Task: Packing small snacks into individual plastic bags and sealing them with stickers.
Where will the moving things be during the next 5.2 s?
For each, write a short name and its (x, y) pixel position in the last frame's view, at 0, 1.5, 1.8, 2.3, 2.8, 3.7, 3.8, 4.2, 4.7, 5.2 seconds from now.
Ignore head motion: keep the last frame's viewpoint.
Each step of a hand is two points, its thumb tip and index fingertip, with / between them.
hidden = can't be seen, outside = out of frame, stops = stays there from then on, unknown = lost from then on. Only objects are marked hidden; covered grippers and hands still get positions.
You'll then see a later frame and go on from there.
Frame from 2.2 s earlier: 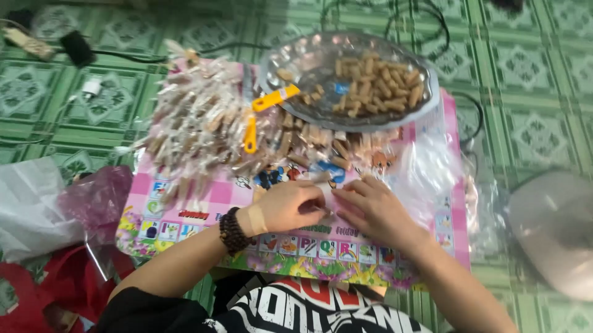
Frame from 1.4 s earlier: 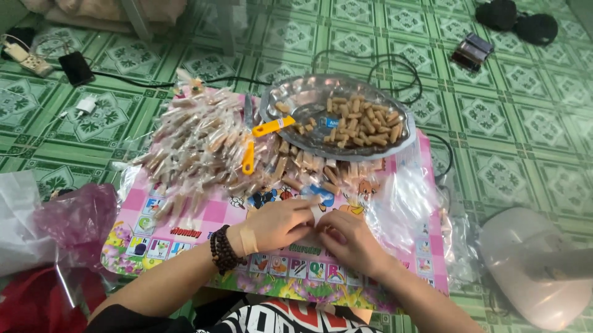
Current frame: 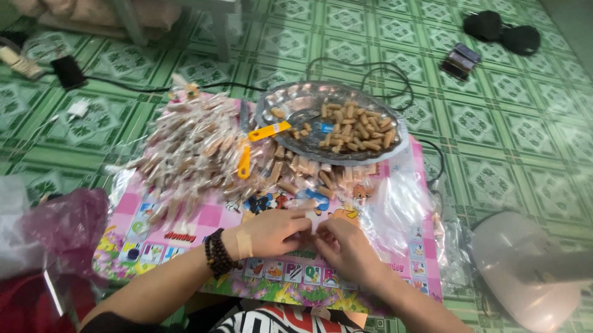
brown snack stick in clear wrapper: (313, 225) (325, 227) (323, 226) (318, 233) (322, 243) (322, 242) (320, 244) (315, 243) (318, 237) (319, 232)
left hand: (298, 244)/(301, 235) (313, 242)/(315, 236) (313, 241)/(313, 236) (307, 234)/(310, 232) (312, 253)/(312, 242) (311, 245)/(317, 238) (311, 249)/(311, 245) (311, 245)/(308, 245) (310, 239)/(306, 243) (308, 239)/(312, 239)
right hand: (319, 243)/(319, 236) (325, 243)/(324, 243) (327, 239)/(322, 238) (330, 240)/(325, 223) (331, 248)/(328, 245) (327, 252)/(325, 246) (327, 252)/(324, 247) (324, 249)/(321, 245) (324, 246)/(321, 236) (323, 243)/(320, 237)

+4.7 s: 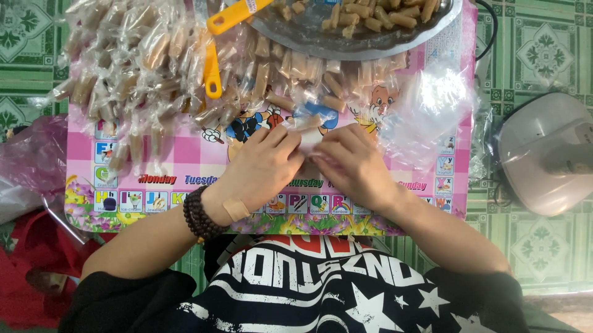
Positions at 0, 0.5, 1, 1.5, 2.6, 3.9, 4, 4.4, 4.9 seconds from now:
brown snack stick in clear wrapper: (308, 148) (309, 141) (308, 127) (310, 128) (315, 170) (313, 153) (312, 155) (317, 160) (322, 134)
left hand: (298, 152)/(295, 156) (296, 152)/(302, 150) (292, 136)/(304, 127) (299, 136)/(302, 129) (302, 163)/(325, 168) (301, 160)/(285, 183) (304, 174)/(285, 167) (303, 164)/(322, 132) (305, 128)/(293, 167)
right hand: (316, 158)/(312, 147) (315, 156)/(310, 148) (310, 149)/(310, 134) (315, 142)/(308, 131) (327, 170)/(321, 163) (331, 152)/(316, 139) (334, 152)/(318, 145) (331, 152)/(336, 173) (335, 139)/(322, 120)

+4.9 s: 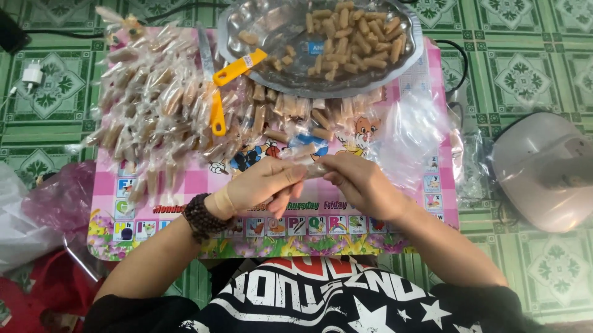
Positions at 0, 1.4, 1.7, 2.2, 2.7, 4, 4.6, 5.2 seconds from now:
brown snack stick in clear wrapper: (315, 170) (321, 196) (321, 183) (318, 188) (315, 186) (312, 172) (318, 179) (304, 171)
left hand: (301, 166)/(293, 200) (307, 204)/(304, 198) (304, 184)/(311, 171) (300, 186)/(297, 205) (304, 187)/(297, 200) (299, 172)/(296, 190) (295, 173)/(307, 171) (286, 158)/(294, 177)
right hand: (326, 173)/(314, 159) (329, 177)/(345, 207) (333, 167)/(342, 200) (336, 186)/(310, 167) (332, 178)/(319, 200) (318, 181)/(309, 157) (330, 158)/(339, 204) (325, 174)/(306, 150)

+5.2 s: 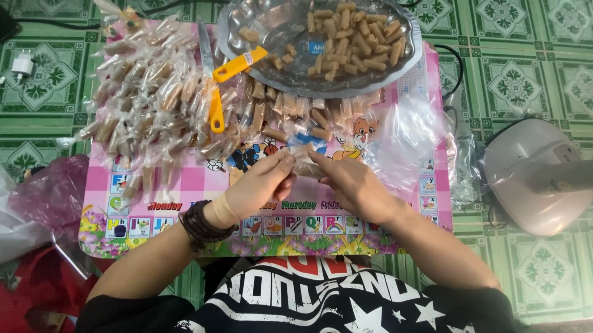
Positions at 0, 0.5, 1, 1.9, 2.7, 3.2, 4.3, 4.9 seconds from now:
brown snack stick in clear wrapper: (307, 167) (319, 179) (322, 177) (320, 179) (316, 171) (178, 77) hidden (288, 143)
left hand: (288, 154)/(296, 173) (302, 178)/(299, 187) (303, 176)/(317, 169) (302, 180)/(303, 191) (306, 173)/(312, 161) (176, 82)/(160, 85) (201, 101)/(191, 92) (270, 149)/(272, 128)
right hand: (328, 171)/(309, 146) (341, 166)/(324, 188) (335, 165)/(355, 200) (328, 184)/(318, 169) (337, 159)/(320, 195) (322, 185)/(313, 182) (330, 165)/(327, 166) (322, 173)/(323, 156)

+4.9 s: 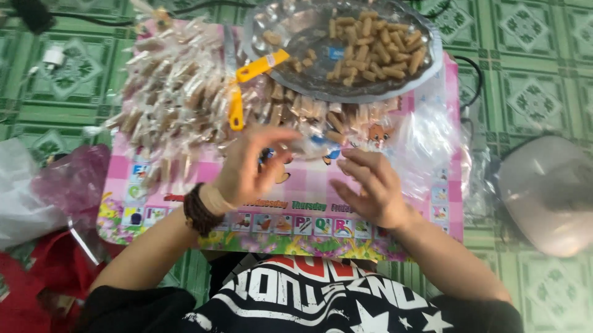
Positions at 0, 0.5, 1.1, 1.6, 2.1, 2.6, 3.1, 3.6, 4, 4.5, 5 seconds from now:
brown snack stick in clear wrapper: (304, 146) (323, 172) (321, 174) (325, 180) (326, 183) (320, 178) (319, 176) (317, 178) (327, 191) (318, 187) (330, 193)
left hand: (286, 151)/(290, 131) (308, 176)/(317, 174) (304, 163)/(324, 165) (315, 193)/(327, 155) (314, 181)/(326, 166) (310, 176)/(324, 161) (310, 182)/(316, 169) (308, 185)/(323, 164) (317, 196)/(340, 174) (309, 173)/(311, 191) (321, 208)/(344, 176)
right hand: (335, 178)/(338, 160) (336, 178)/(329, 168) (345, 174)/(333, 171) (344, 173)/(333, 173) (341, 184)/(333, 196) (341, 172)/(321, 165) (331, 182)/(319, 158) (332, 174)/(317, 166) (337, 189)/(330, 201) (334, 185)/(315, 173) (336, 186)/(326, 196)

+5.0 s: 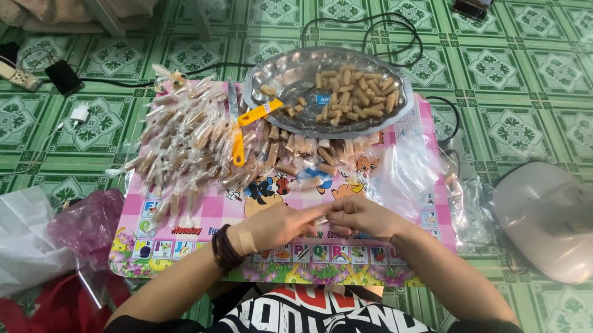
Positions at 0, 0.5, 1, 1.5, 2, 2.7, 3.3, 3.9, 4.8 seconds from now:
brown snack stick in clear wrapper: (322, 219) (226, 118) (184, 117) hidden hidden hidden hidden hidden hidden
brown snack stick: hidden hidden hidden hidden hidden (287, 139) (295, 160) (299, 169) (326, 188)
clear plastic wrapper sheet: hidden hidden hidden hidden hidden hidden (370, 186) (358, 156) (331, 179)
left hand: (313, 233)/(332, 202) (223, 123)/(225, 109) (188, 123)/(179, 113) (150, 108)/(150, 98) (272, 148)/(282, 141) (277, 133)/(291, 145) (284, 150)/(291, 159) (289, 159)/(301, 152) (321, 187)/(330, 180)
right hand: (328, 213)/(319, 224) (327, 196)/(319, 193) (318, 204)/(307, 201) (322, 206)/(312, 203) (353, 169)/(356, 161) (376, 155)/(388, 135) (381, 170)/(370, 170) (370, 160)/(371, 156) (330, 192)/(354, 143)

